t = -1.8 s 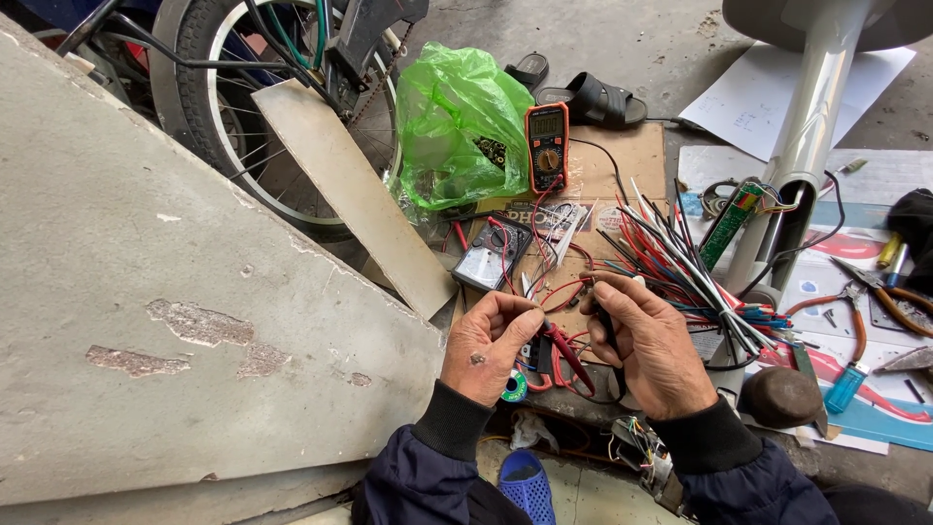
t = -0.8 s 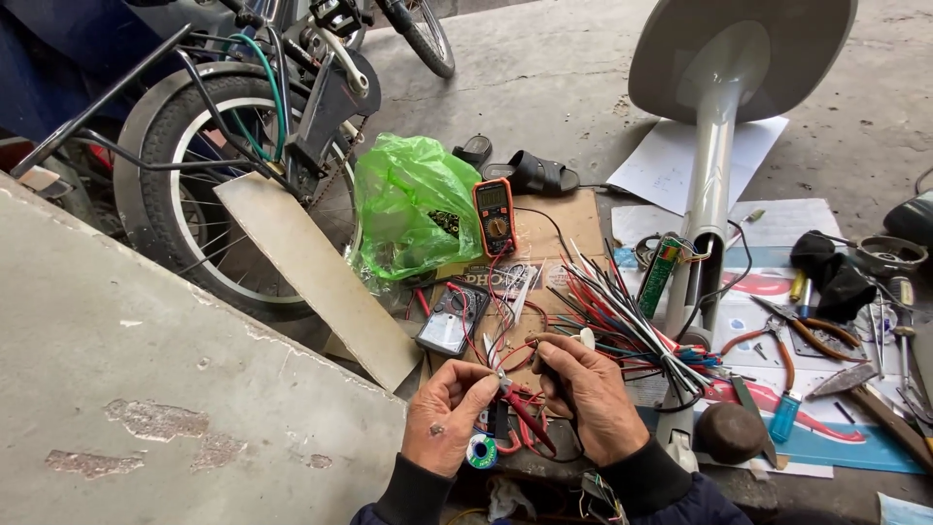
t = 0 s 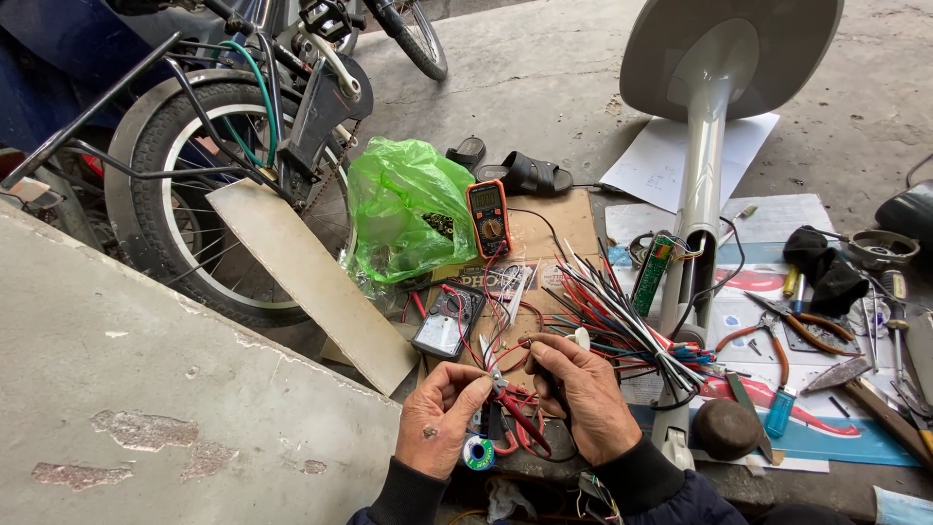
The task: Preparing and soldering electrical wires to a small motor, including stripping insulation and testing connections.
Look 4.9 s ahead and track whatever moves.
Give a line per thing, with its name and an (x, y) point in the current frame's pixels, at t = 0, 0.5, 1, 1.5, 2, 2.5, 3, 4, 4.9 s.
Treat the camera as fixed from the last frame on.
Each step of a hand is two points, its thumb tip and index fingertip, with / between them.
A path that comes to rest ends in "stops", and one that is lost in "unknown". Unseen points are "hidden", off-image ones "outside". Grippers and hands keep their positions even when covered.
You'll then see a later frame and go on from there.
black capacitor with wire leads: hidden hidden hidden hidden hidden hidden hidden (552, 503) outside
red multimeter probe: (522, 419) (521, 417) (522, 420) (521, 420) (521, 418) (521, 417) (519, 415) (480, 289) (480, 289)
black multimeter probe: (551, 382) (550, 381) (551, 383) (551, 384) (551, 383) (552, 384) (553, 386) (446, 338) (446, 338)
left hand: (485, 388)/(486, 383) (485, 389)/(486, 382) (486, 389)/(487, 382) (486, 388)/(487, 383) (485, 387)/(486, 382) (486, 388)/(486, 382) (482, 386)/(481, 381) (509, 463)/(514, 453) outside
right hand: (542, 348)/(528, 340) (540, 348)/(527, 339) (542, 347)/(528, 341) (542, 347)/(529, 342) (541, 347)/(528, 340) (542, 347)/(528, 339) (540, 343)/(518, 343) outside/(535, 496) outside

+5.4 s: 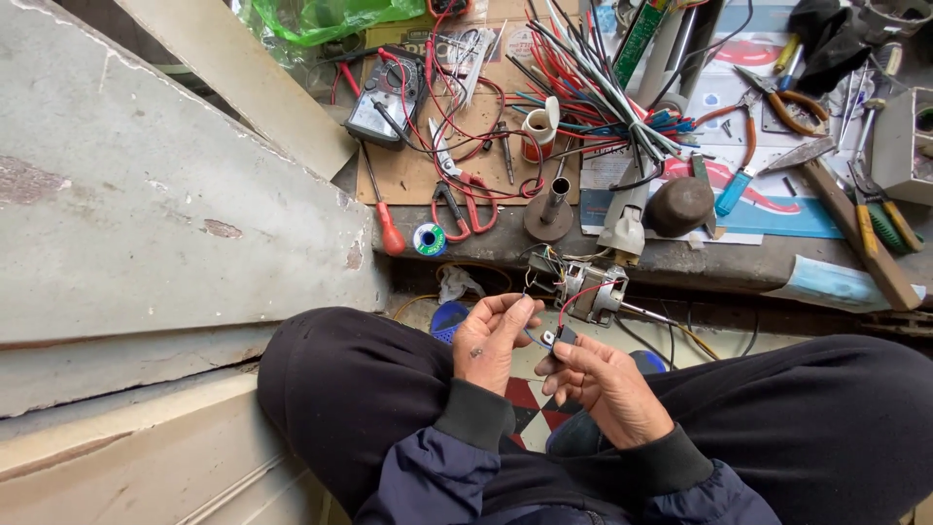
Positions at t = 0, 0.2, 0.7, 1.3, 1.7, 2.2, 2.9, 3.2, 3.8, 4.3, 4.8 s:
black capacitor with wire leads: (561, 340) (553, 344) (540, 342) (527, 340) (518, 338) (538, 333) (565, 327) (578, 325) hidden hidden hidden
left hand: (523, 307)/(521, 300) (548, 314)/(548, 309) (501, 292)/(501, 284) (487, 306)/(485, 299) (494, 318)/(495, 313) (509, 333)/(497, 312) (556, 280)/(554, 278) (557, 279)/(554, 279) (574, 282)/(569, 276) (607, 302)/(613, 295) (586, 255)/(597, 252)
right hand: (564, 347)/(551, 348) (552, 354)/(536, 349) (590, 331)/(578, 324) (582, 315)/(577, 294) (534, 310)/(533, 296) (547, 310)/(537, 316) (573, 312)/(569, 303) (572, 301)/(567, 292) (607, 303)/(601, 291) (625, 308)/(613, 296) (644, 293)/(630, 300)

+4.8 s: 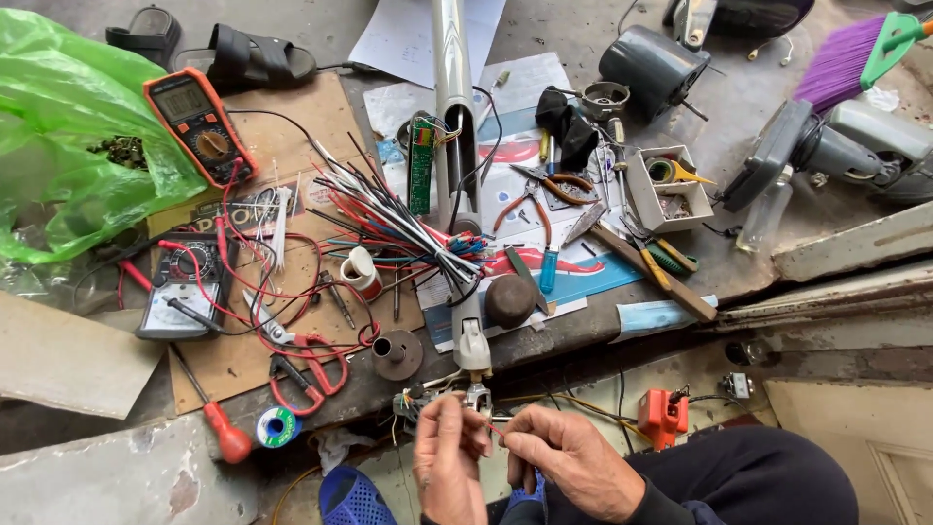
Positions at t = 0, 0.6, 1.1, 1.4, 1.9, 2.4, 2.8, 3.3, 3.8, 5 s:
short black heat-shrink sleeve: hidden hidden hidden hidden (489, 463) (488, 474) (487, 477) (487, 484) (487, 492) (483, 497)
left hand: (450, 408)/(460, 397) (525, 413)/(525, 400) (486, 433)/(490, 419) (470, 478)/(464, 461) outside outside outside outside stops
right hand: (514, 441)/(504, 452) (548, 332)/(540, 331) (597, 244)/(605, 247) (533, 348)/(519, 321) (507, 458)/(500, 431) (507, 470)/(498, 439) (509, 473)/(500, 446) (508, 483)/(499, 455) (510, 489)/(503, 464) (503, 487)/(501, 468)

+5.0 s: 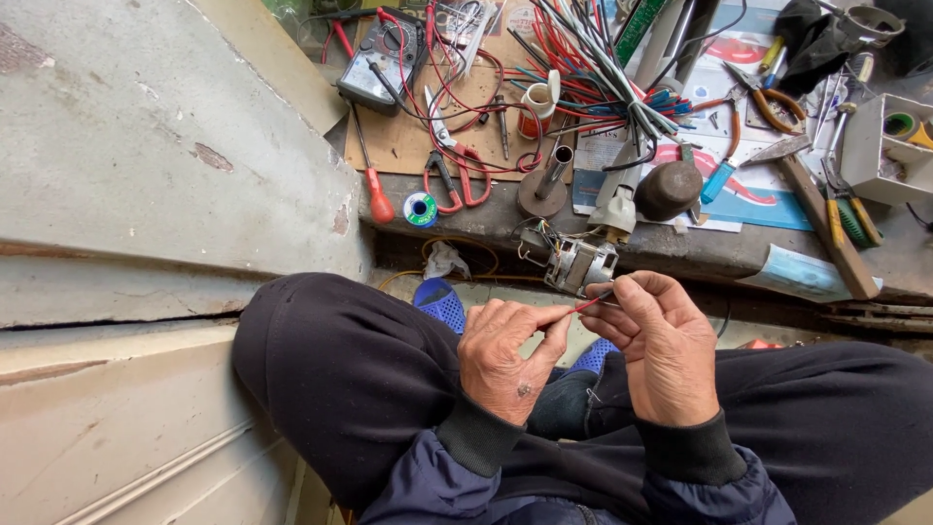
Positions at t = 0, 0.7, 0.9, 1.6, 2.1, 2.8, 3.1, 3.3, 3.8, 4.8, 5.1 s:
left hand: (563, 321)/(566, 313) (568, 312)/(568, 303) (568, 325)/(555, 286) (568, 328)/(555, 297) (529, 275)/(532, 279) (519, 265)/(525, 260) (518, 269)/(522, 261) (523, 266)/(525, 261) (531, 262)/(528, 261) stops
right hand: (630, 289)/(629, 280) (605, 284)/(612, 284) (591, 306)/(587, 296) (574, 315)/(573, 305) (567, 266)/(570, 249) (547, 260)/(542, 255) (546, 262)/(543, 257) (543, 263)/(542, 257) (546, 264)/(542, 256) (559, 249)/(553, 245) (547, 259)/(543, 254)

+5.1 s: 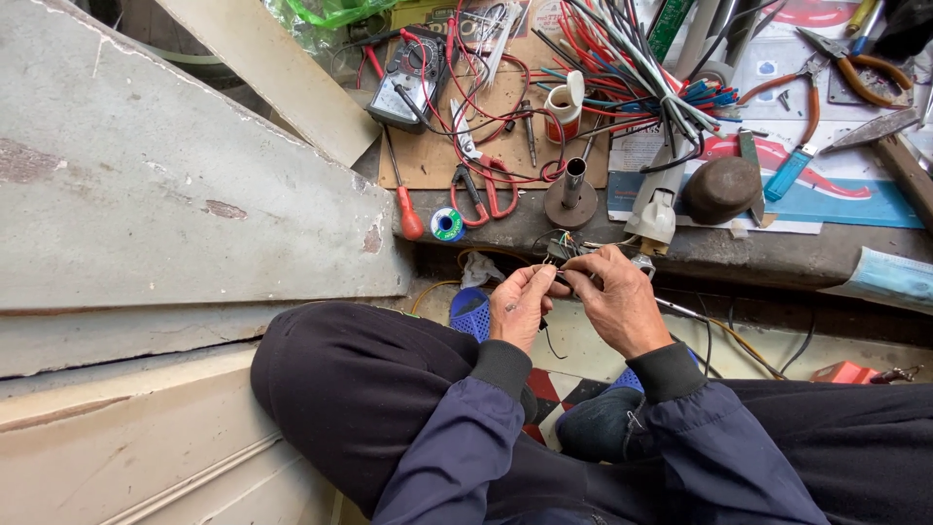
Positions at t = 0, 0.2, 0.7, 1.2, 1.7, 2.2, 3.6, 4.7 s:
left hand: (553, 272)/(554, 274) (553, 271)/(553, 273) (551, 271)/(551, 272) (554, 272)/(551, 273) (554, 280)/(551, 272) (557, 285)/(560, 271) (559, 295)/(550, 288) (552, 293)/(552, 286)

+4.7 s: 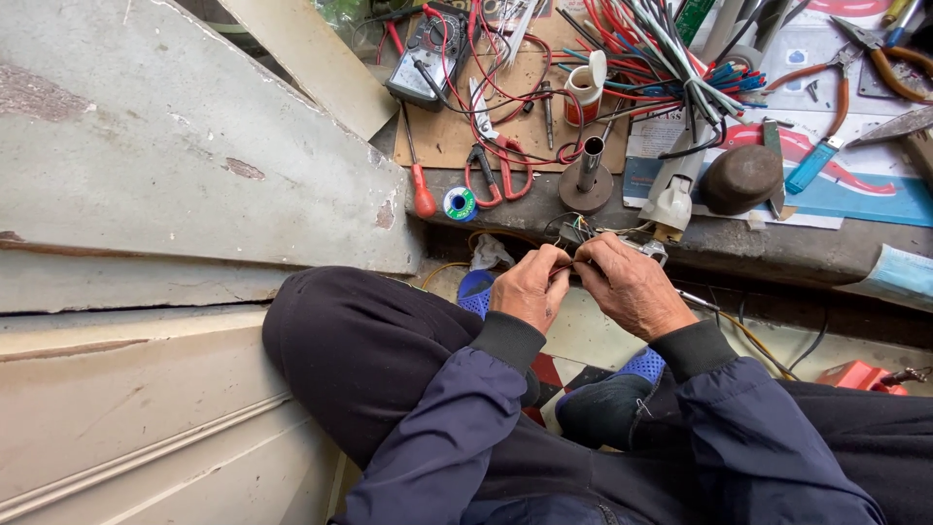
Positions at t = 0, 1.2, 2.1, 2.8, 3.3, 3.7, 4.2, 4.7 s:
right hand: (577, 266)/(585, 263) (587, 267)/(580, 259) (581, 255)/(574, 258) (575, 261)/(585, 261) (598, 246)/(591, 254) (578, 254)/(570, 262) stops

